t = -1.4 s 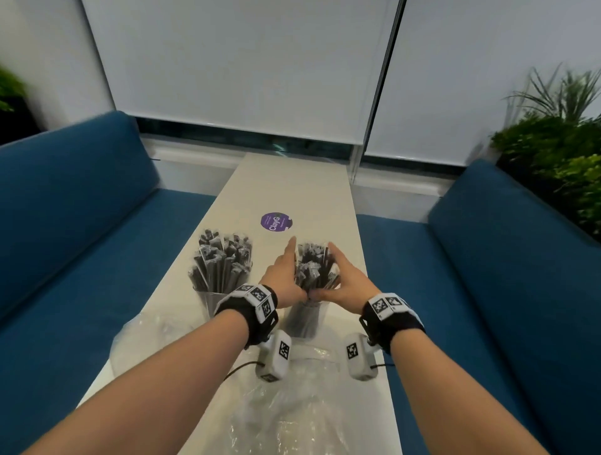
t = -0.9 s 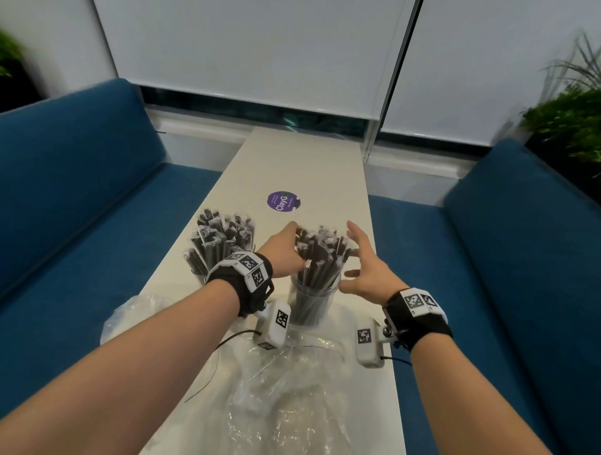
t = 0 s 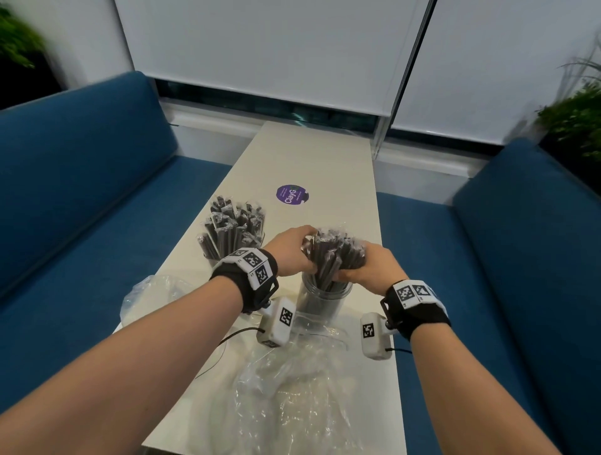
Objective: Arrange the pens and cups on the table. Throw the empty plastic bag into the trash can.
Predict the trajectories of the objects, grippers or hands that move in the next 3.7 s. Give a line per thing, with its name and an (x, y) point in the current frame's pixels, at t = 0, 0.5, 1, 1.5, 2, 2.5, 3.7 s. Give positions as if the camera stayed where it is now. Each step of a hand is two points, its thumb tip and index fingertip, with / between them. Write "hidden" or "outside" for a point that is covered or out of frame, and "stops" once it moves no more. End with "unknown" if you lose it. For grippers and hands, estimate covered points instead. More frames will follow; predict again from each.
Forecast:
bunch of grey wrapped pens: (331, 260) (331, 260) (326, 262) (344, 259) stops
bunch of grey wrapped pens: (233, 232) (233, 232) (237, 239) (245, 235) (243, 239) (238, 239) (215, 249)
large clear plastic bag: (293, 394) (293, 394) (293, 394) (293, 394) (293, 394) (293, 394) (226, 348)
left hand: (316, 267)/(315, 236) (320, 271)/(315, 256) (233, 249)/(230, 240) (228, 251)/(233, 206) (219, 262)/(231, 222) (216, 253)/(218, 220) (165, 363)/(185, 328)
right hand: (333, 273)/(338, 253) (334, 269)/(339, 252) (323, 263)/(321, 246) (234, 258)/(245, 224) (233, 259)/(265, 204) (246, 258)/(256, 224) (235, 397)/(241, 361)

